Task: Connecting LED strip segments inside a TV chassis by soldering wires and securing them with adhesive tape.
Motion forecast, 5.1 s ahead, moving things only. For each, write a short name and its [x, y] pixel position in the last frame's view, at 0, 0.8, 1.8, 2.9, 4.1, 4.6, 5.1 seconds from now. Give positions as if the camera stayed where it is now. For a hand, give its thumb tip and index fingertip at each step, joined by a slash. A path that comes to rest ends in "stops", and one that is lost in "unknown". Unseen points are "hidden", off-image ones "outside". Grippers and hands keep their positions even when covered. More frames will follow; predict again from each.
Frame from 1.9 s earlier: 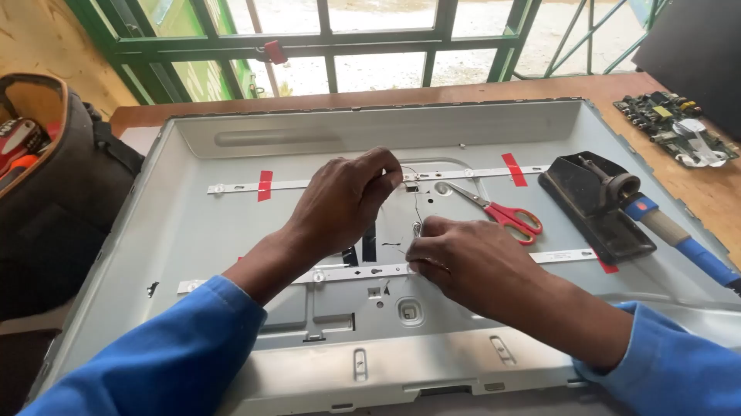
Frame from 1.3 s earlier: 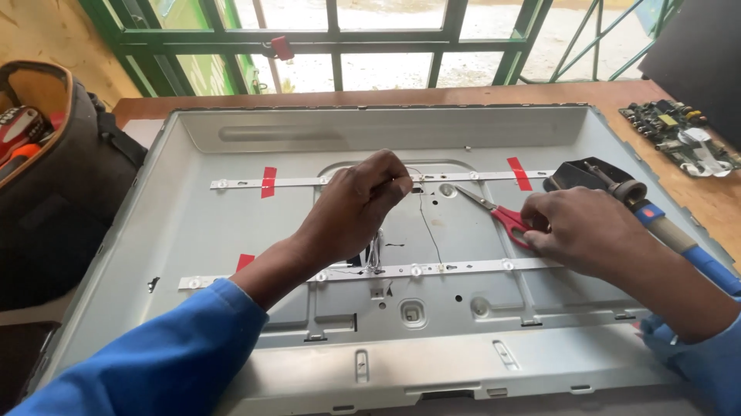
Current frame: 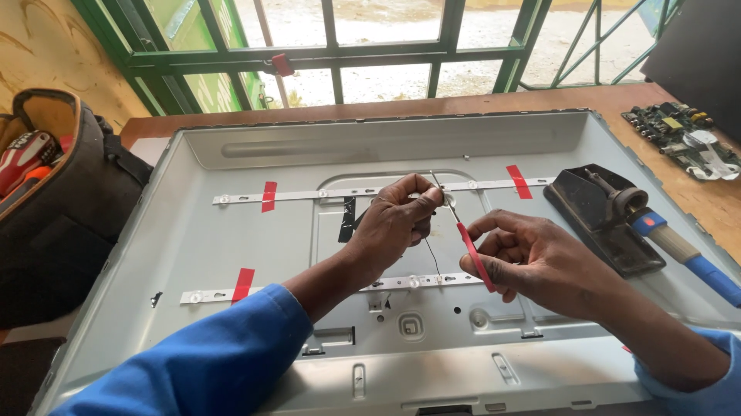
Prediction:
red-handled scissors: [465, 239] [487, 248] [495, 254] stops
thin white wire: [440, 194] [427, 193] [416, 193] [405, 203] [390, 215] [388, 217] [385, 220]
left hand: [438, 190]/[440, 206] [451, 194]/[446, 209] [439, 207]/[440, 212] [420, 233]/[419, 251] [423, 259]/[421, 265] [420, 256]/[414, 270] [417, 262]/[418, 271]
right hand: [464, 265]/[460, 253] [493, 283]/[496, 256] [472, 238]/[470, 229] [590, 146]/[578, 138] [441, 260]/[454, 265] [439, 255]/[451, 262] [508, 199]/[511, 203]

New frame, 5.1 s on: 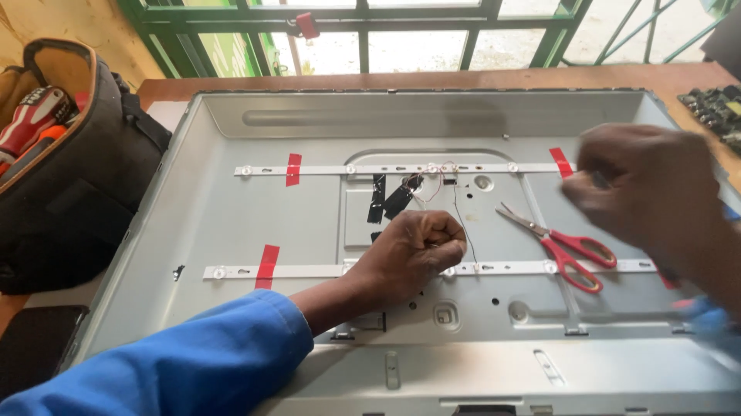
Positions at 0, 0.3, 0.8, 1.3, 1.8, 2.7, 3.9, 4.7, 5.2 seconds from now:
thin white wire: [426, 201] [436, 192] [444, 185] [425, 204] [437, 229] [467, 197] [449, 198] [477, 207] [512, 202]
coil of solder wire: [410, 254] [410, 254] [410, 254] [410, 254] hidden hidden [445, 247] [471, 246] [497, 243]
left hand: [460, 248]/[462, 258] [471, 231]/[461, 248] [473, 216]/[469, 228] [390, 232]/[419, 236] [424, 231]/[419, 231] [460, 207]/[448, 222] [479, 239]/[479, 248] [500, 238]/[488, 252] [533, 236]/[524, 246]
right hand: [568, 185]/[571, 190] [652, 156]/[656, 181] [660, 161]/[694, 128] [517, 253]/[512, 236] [474, 243]/[466, 238] [484, 215]/[484, 214] [491, 257]/[486, 253] [512, 233]/[514, 248] [530, 222]/[530, 235]

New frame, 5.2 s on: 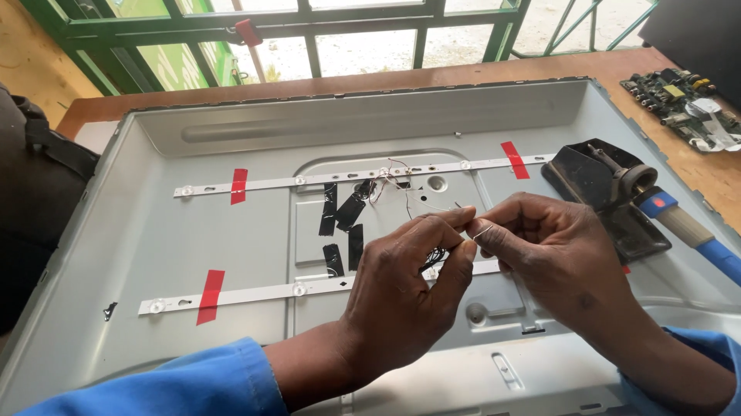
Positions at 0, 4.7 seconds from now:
thin white wire: [452, 209] [411, 199]
coil of solder wire: [434, 257] [426, 274]
left hand: [469, 246]/[463, 256] [443, 269]/[428, 287]

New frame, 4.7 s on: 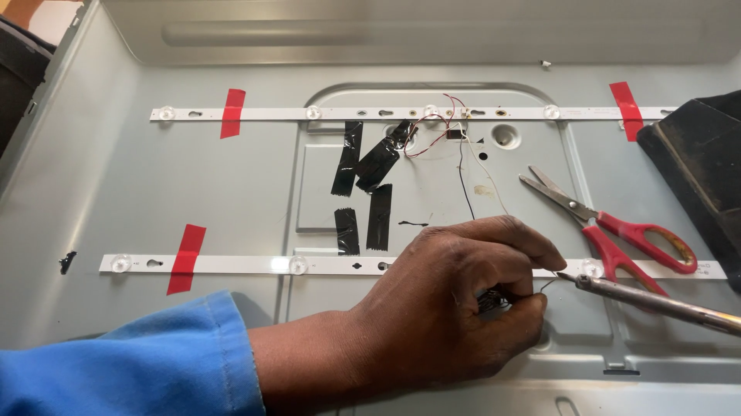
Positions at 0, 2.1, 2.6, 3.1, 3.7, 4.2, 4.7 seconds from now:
blue and grey soldering iron: hidden hidden [678, 363] [650, 378] [660, 390] [647, 374] [645, 368]
thin white wire: [492, 185] [498, 231] [508, 203] [509, 208] [510, 231] [499, 234] [500, 234]
coil of solder wire: [496, 300] [485, 302] [474, 300] [472, 320] [468, 342] [466, 348] [463, 352]
left hand: [528, 303]/[499, 324] [514, 333]/[495, 268] [494, 293]/[486, 300] [502, 315]/[472, 327] [492, 331]/[469, 341] [486, 337]/[463, 346] [485, 336]/[458, 346]

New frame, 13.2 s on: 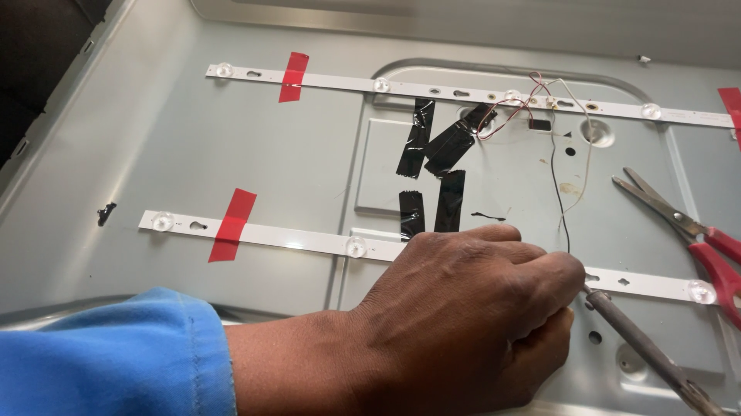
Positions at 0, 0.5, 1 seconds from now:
thin white wire: [586, 168] [499, 170] hidden
left hand: [556, 310]/[521, 317] [485, 246]/[443, 251] [635, 179]/[616, 159]

